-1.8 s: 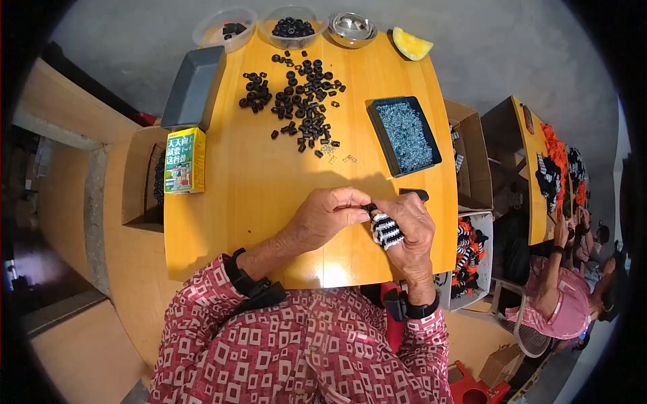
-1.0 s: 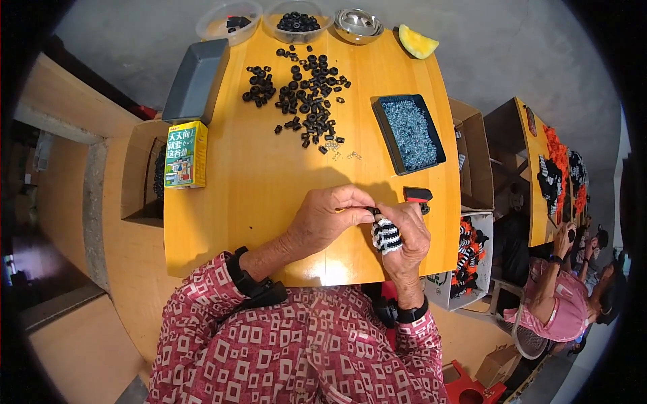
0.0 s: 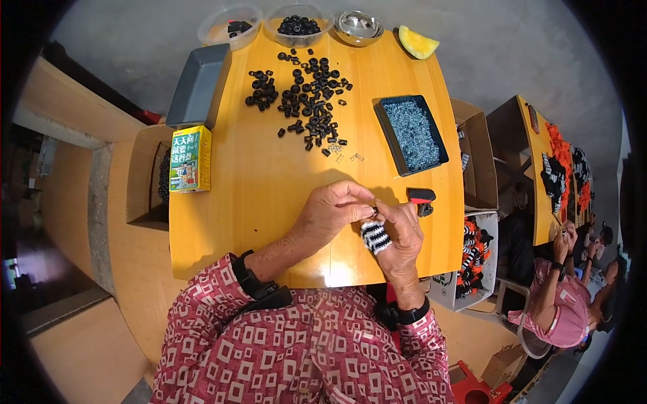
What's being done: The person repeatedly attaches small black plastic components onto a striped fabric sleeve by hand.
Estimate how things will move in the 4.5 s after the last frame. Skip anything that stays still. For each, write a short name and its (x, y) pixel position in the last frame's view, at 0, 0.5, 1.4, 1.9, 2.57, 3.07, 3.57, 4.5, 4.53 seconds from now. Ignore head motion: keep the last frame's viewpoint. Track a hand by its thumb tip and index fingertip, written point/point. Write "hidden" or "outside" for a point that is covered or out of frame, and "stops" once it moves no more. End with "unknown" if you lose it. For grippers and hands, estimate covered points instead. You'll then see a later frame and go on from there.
black and white striped knit sleeve: (375, 235) (376, 235) (386, 235) (389, 238) (377, 240) (372, 238) (384, 230) (389, 246) (390, 246)
left hand: (368, 207)/(370, 198) (369, 207)/(372, 206) (362, 214)/(370, 206) (370, 216)/(370, 207) (368, 217)/(370, 207) (363, 216)/(367, 211) (361, 207)/(366, 202) (368, 225)/(377, 218) (368, 225)/(378, 218)
right hand: (361, 222)/(375, 202) (365, 216)/(379, 201) (371, 223)/(380, 205) (376, 223)/(384, 207) (371, 225)/(381, 203) (371, 222)/(379, 205) (373, 221)/(379, 199) (389, 238)/(384, 216) (389, 238)/(384, 217)

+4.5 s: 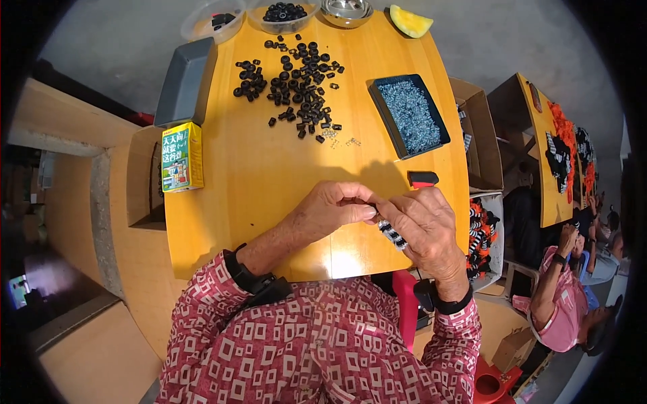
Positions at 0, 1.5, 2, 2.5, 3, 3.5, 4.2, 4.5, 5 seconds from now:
black and white striped knit sleeve: (392, 234) (383, 231) (389, 224) (382, 229) (377, 227) (374, 219) (338, 153) (331, 159) (341, 204)
round black plastic cord lock body: (371, 205) (370, 205) (371, 201) (370, 197) (370, 197) (369, 191) (299, 203) (295, 199) (309, 165)
small black plastic plunger: hidden hidden (376, 204) (325, 173) (271, 142) (223, 116) stops
small black plastic plunger: (319, 138) (319, 138) (319, 138) (319, 138) (319, 138) (319, 138) (321, 155) (322, 163) (324, 177)
left hand: (369, 213)/(379, 205) (366, 209)/(370, 201) (366, 204)/(369, 198) (366, 203)/(370, 195) (367, 202)/(373, 197) (365, 189)/(371, 188) (298, 213)/(303, 203) (290, 208)/(299, 200) (303, 172)/(311, 163)
right hand: (392, 226)/(385, 203) (388, 223)/(379, 205) (385, 221)/(380, 198) (370, 215)/(376, 192) (364, 213)/(374, 186) (371, 207)/(376, 181) (344, 142)/(336, 128) (338, 150)/(326, 135) (329, 190)/(332, 173)

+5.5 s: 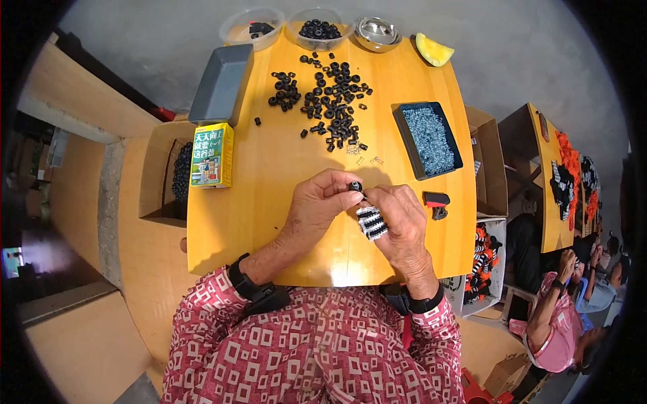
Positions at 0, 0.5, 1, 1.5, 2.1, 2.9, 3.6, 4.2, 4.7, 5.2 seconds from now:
black and white striped knit sleeve: (371, 222) (395, 233) (409, 239) (402, 238) (394, 229) (385, 233) (407, 225) (393, 216) (345, 218) (393, 221)
round black plastic cord lock body: (355, 187) (371, 201) (373, 212) (371, 207) (370, 202) (372, 204) (365, 197) (357, 188) (336, 165) (366, 175)
small black plastic plunger: (364, 195) (386, 205) (400, 214) (392, 213) (390, 206) (387, 198) (387, 198) hidden hidden (387, 193)
left hand: (356, 197)/(359, 182) (367, 205)/(372, 195) (371, 219)/(378, 208) (366, 208)/(375, 201) (364, 206)/(373, 197) (367, 211)/(374, 199) (360, 202)/(366, 192) (353, 192)/(357, 182) (330, 169)/(335, 160) (360, 180)/(365, 170)
right hand: (367, 210)/(370, 193) (379, 216)/(391, 204) (400, 226)/(405, 213) (391, 225)/(398, 212) (382, 218)/(384, 200) (375, 217)/(386, 208) (397, 214)/(404, 192) (391, 210)/(392, 191) (351, 211)/(349, 198) (384, 209)/(392, 189)

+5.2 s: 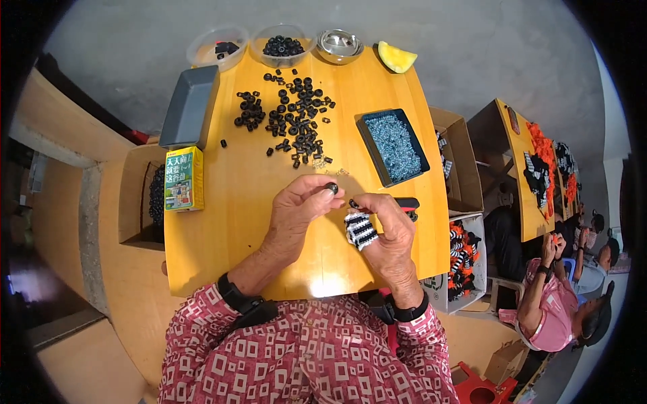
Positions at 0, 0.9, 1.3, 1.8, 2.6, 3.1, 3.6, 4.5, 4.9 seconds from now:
black and white striped knit sleeve: (361, 229) (388, 228) (390, 231) (405, 234) (399, 242) (390, 242) (387, 241) stops
round black plastic cord lock body: (332, 188) (371, 193) (372, 196) (379, 209) (377, 221) (372, 220) (369, 219) (368, 217) (367, 214)
small black plastic plunger: (353, 203) (381, 202) (382, 205) (391, 213) (384, 224) (377, 222) (375, 220) stops
left hand: (326, 193)/(331, 183) (369, 201)/(371, 188) (369, 204)/(371, 192) (375, 211)/(379, 204) (373, 222)/(377, 215) (368, 225)/(372, 216) (365, 226)/(369, 219) (365, 223)/(371, 217) (364, 217)/(369, 212)
right hand: (352, 219)/(357, 199) (375, 217)/(387, 201) (378, 219)/(387, 203) (391, 225)/(400, 208) (388, 235)/(390, 218) (376, 232)/(380, 218) (370, 234)/(377, 216) (371, 231)/(381, 217) (369, 227)/(382, 211)

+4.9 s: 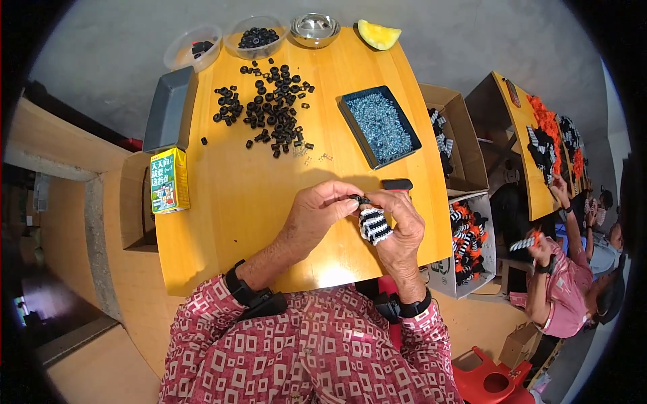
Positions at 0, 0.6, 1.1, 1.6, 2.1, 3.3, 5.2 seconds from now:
black and white striped knit sleeve: (375, 224) (364, 224) (365, 225) (373, 227) (365, 230) (374, 224) (343, 218)
round black plastic cord lock body: (356, 199) (348, 195) (347, 193) (350, 195) (347, 194) (356, 203) (326, 196)
left hand: (352, 203)/(358, 197) (349, 202)/(352, 190) (349, 202)/(351, 188) (349, 202)/(353, 191) (347, 201)/(351, 191) (352, 210)/(357, 200) (324, 203)/(329, 193)
right hand: (358, 213)/(370, 195) (353, 214)/(359, 196) (355, 215)/(360, 198) (357, 213)/(365, 199) (354, 216)/(362, 202) (364, 213)/(368, 196) (346, 214)/(349, 200)

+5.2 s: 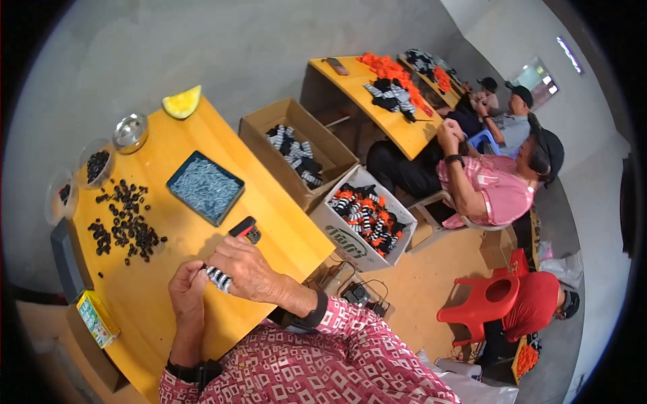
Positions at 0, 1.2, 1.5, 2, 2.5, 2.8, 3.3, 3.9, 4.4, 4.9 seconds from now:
black and white striped knit sleeve: (219, 279) (223, 278) (223, 275) (223, 281) (233, 276) (233, 284) (230, 286) (228, 284) (231, 282) (213, 289)
round black plastic cord lock body: (204, 267) (212, 257) (215, 258) (216, 263) (217, 264) (220, 262) (220, 263) (217, 262) hidden hidden
left hand: (206, 273)/(205, 263) (208, 265)/(213, 257) (208, 265)/(212, 258) (211, 270)/(217, 265) (216, 272)/(220, 265) (219, 272)/(219, 264) (214, 268)/(221, 264) (215, 269)/(221, 266) (217, 273)/(221, 266) (201, 277)/(207, 271)
right hand: (221, 274)/(214, 263) (221, 267)/(208, 248) (221, 265)/(208, 248) (223, 269)/(209, 253) (237, 273)/(214, 260) (231, 278)/(212, 262) (227, 277)/(215, 259) (223, 276)/(211, 257) (230, 273)/(221, 260) (220, 277)/(216, 270)

